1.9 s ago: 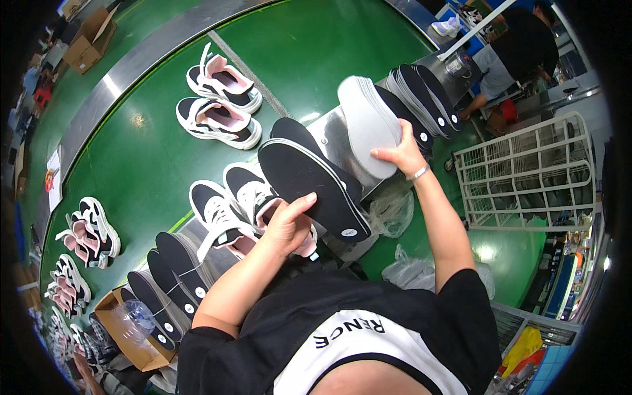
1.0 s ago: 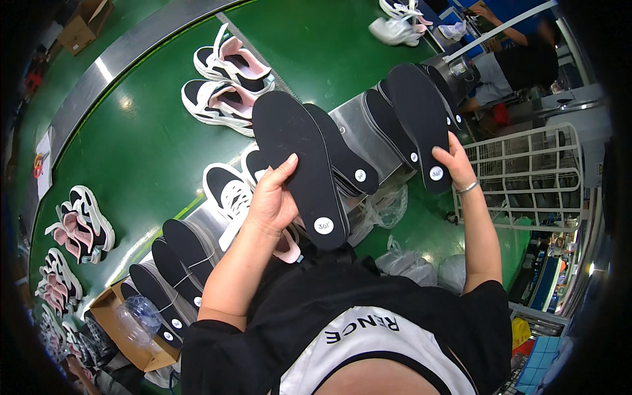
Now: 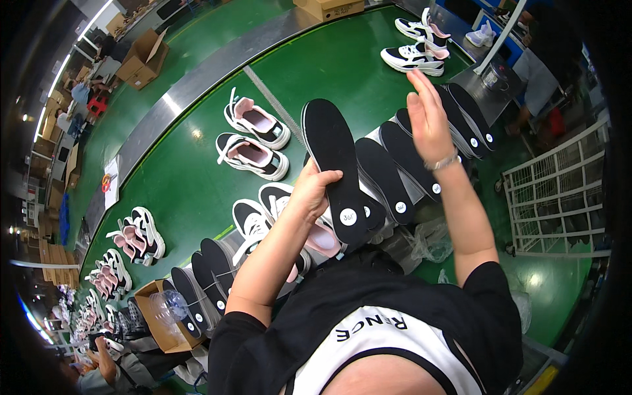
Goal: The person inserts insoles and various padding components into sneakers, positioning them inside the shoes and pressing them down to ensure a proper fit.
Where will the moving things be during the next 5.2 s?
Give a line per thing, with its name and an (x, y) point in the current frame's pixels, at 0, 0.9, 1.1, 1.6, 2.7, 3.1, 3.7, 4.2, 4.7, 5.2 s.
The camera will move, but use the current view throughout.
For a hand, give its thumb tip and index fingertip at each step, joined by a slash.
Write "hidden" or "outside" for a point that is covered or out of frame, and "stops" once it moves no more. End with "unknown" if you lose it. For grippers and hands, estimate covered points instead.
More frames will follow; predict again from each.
stack of black insoles: (334, 170) (348, 186) (365, 187) stops
stack of black insoles with gray undersides: (381, 178) (381, 178) (385, 163) (384, 155) (393, 166) stops
black, white and pink sneaker: (254, 227) (254, 227) (254, 227) (254, 227) (254, 227) (254, 227) (284, 221) (290, 218) (291, 217) (286, 219)
black, white and pink sneaker: (296, 217) (296, 217) (296, 217) (296, 217) (308, 218) (308, 211) (286, 218) stops
black, white and pink sneaker: (253, 156) (253, 156) (253, 156) (253, 156) (323, 82) (334, 89) stops
black, white and pink sneaker: (257, 122) (257, 122) (257, 122) (257, 122) (350, 64) (361, 75) stops
black insole: hidden hidden hidden hidden hidden hidden (371, 178) (286, 237) (291, 235) (288, 221)
left hand: (341, 175)/(340, 149) (343, 173)/(308, 169) (359, 188)/(329, 172) (344, 229)/(339, 212) (308, 235)/(281, 221) (312, 229)/(283, 217) (288, 227)/(271, 213) (278, 207)/(272, 207) (270, 199)/(271, 205) (279, 226)/(264, 203)
right hand: (411, 96)/(410, 73) (405, 174)/(417, 152) (389, 185)/(395, 155) (387, 174)/(385, 158) (343, 98)/(347, 89) (360, 125)/(362, 118) (375, 188)/(386, 173) (324, 248)/(327, 246) (318, 250)/(323, 237) (298, 234)/(304, 233)

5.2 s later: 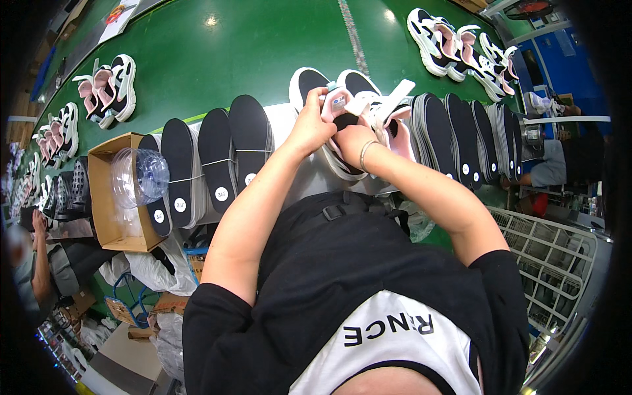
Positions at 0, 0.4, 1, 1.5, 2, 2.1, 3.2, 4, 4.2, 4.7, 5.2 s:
black, white and pink sneaker: (375, 114) (375, 114) (375, 114) (375, 114) (375, 114) (375, 114) (382, 128) stops
black insole: hidden hidden hidden hidden hidden hidden (468, 132) (409, 153) (401, 142) (394, 137) (396, 140)
left hand: (332, 125)/(325, 92) (333, 124)/(325, 91) (331, 123)/(324, 91) (323, 91)/(333, 103) (348, 108)/(335, 90) (368, 143)/(365, 130) (400, 109)/(388, 96) (390, 110)/(380, 99) stops
right hand: (342, 146)/(345, 148) (347, 152)/(342, 146) (363, 173)/(360, 170) (348, 107)/(340, 97) (382, 119)/(382, 118) (381, 135)/(379, 132) (469, 140)/(481, 143) (419, 187)/(429, 168) (409, 166)/(410, 167) (404, 170)/(403, 166) (401, 176)/(403, 171)

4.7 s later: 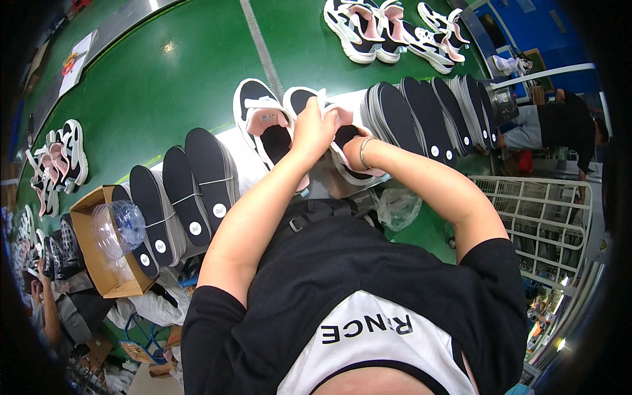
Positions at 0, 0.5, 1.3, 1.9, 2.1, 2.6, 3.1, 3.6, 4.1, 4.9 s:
black, white and pink sneaker: (267, 128) (267, 128) (267, 128) (267, 128) (267, 128) (267, 128) (258, 122) (178, 52) (179, 66) (179, 66)
black, white and pink sneaker: (331, 135) (332, 134) (340, 139) (340, 142) (339, 142) (349, 141) (309, 137) (223, 50) stops
black, white and pink sneaker: (352, 30) (352, 30) (352, 30) (352, 30) (352, 30) (352, 30) (352, 30) (352, 30) (338, 27) (309, 59)
black, white and pink sneaker: (387, 31) (387, 31) (387, 31) (387, 31) (387, 31) (387, 31) (387, 31) (387, 31) (368, 18) (356, 45)
black insole: (346, 136) (345, 140) (218, 44) stops
left hand: (337, 111)/(323, 107) (332, 111)/(319, 106) (336, 100)/(335, 111) (327, 102)/(331, 110) (347, 113)/(329, 96) (118, 190)/(114, 182) (309, 155)/(279, 114) (202, 48)/(178, 24) (252, 183)/(245, 154) (289, 157)/(268, 135)
right hand: (364, 166)/(363, 162) (358, 175)/(361, 168) (348, 120)/(342, 106) (346, 128)/(344, 125) (382, 118)/(378, 114) (386, 154)/(384, 143) (330, 168)/(332, 157) (357, 90)/(358, 77) (373, 58)/(369, 32) (345, 93)/(345, 81)

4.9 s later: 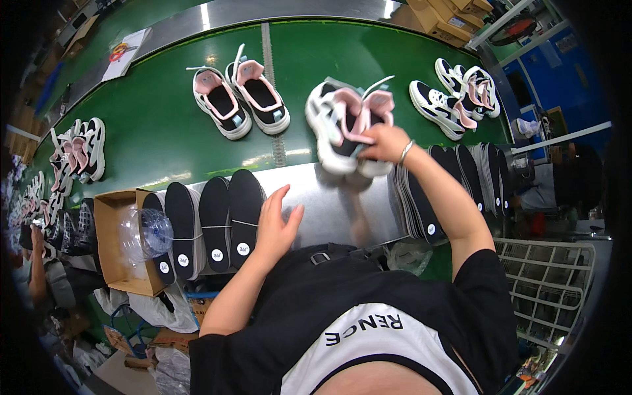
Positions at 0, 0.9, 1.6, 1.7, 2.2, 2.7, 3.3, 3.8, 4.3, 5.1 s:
black, white and pink sneaker: (334, 126) (337, 189) (331, 185) (332, 185) (335, 185) (340, 185) (342, 185) (352, 187) (338, 181) (341, 183)
black, white and pink sneaker: (375, 123) (403, 199) stops
black insole: hidden (426, 183) (348, 192) (356, 200) (355, 188) (356, 180) (360, 197) (351, 198) stops
left hand: (303, 210)/(288, 187) (343, 161)/(339, 160) (336, 156)/(330, 167) (336, 154)/(331, 165) (352, 185)/(338, 165) (356, 183)/(339, 162) (353, 190)/(343, 163) (343, 160)/(350, 171) (332, 153)/(331, 151) (141, 234)/(121, 226)
right hand: (363, 158)/(364, 146) (419, 195)/(432, 188) (348, 207)/(355, 203) (359, 226)/(370, 212) (356, 209)/(355, 205) (347, 208)/(346, 194) (377, 232)/(372, 220) (366, 176)/(362, 167) (389, 176)/(390, 175) (381, 227)/(376, 216)

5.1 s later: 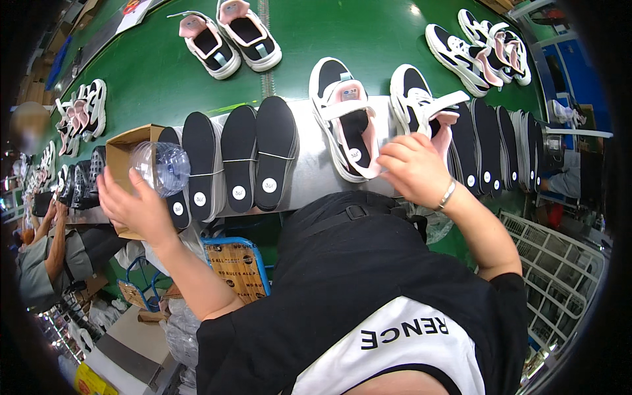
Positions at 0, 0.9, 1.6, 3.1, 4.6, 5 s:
black, white and pink sneaker: (422, 114) (422, 114) (423, 135) (422, 132) (428, 133) (437, 140)
black insole: hidden hidden (492, 139) (426, 142) (434, 151) (360, 21)
left hand: (130, 170)/(112, 163) (325, 135)/(332, 114) (432, 117)/(422, 104) (432, 119)/(423, 115) (430, 126)/(420, 124) (435, 113)/(431, 121)
right hand: (388, 175)/(383, 160) (369, 183)/(357, 170) (490, 149)/(499, 150) (432, 161)/(429, 157) (439, 175)/(438, 173) (450, 135)/(447, 124)

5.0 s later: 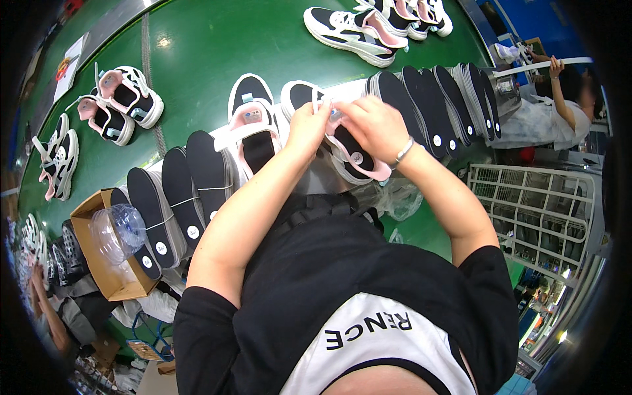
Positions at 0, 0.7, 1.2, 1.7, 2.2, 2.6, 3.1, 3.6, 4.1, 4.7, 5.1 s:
black, white and pink sneaker: (254, 128) (254, 128) (254, 128) (248, 110) (173, 53) stops
black, white and pink sneaker: (335, 133) (319, 122) (342, 131) (303, 120) (224, 40) stops
black, white and pink sneaker: (352, 37) (352, 37) (352, 37) (352, 37) (352, 37) (346, 16) (310, 44) (303, 123) (307, 125) stops
black, white and pink sneaker: (390, 15) (390, 15) (390, 15) (390, 15) (390, 15) outside (358, 1) (353, 109) stops
black insole: hidden hidden hidden hidden hidden hidden hidden (413, 101) (426, 89) (355, 135) (342, 121)
left hand: (329, 101)/(330, 110) (375, 141)/(367, 125) (95, 235)/(81, 239) (286, 127)/(266, 95) (232, 75)/(215, 53) (290, 150)/(285, 132) (305, 111)/(279, 98) (315, 127)/(289, 104) (302, 87)/(301, 92) (318, 100)/(319, 102) (323, 109)/(318, 95)
right hand: (348, 123)/(342, 111) (379, 131)/(375, 131) (373, 154)/(371, 145) (335, 155)/(333, 141) (383, 63)/(386, 44) (378, 39)/(385, 32) (337, 57)/(355, 58) (398, 121)/(402, 109) (425, 108)/(434, 106) (384, 150)/(388, 149) (344, 135)/(341, 126)

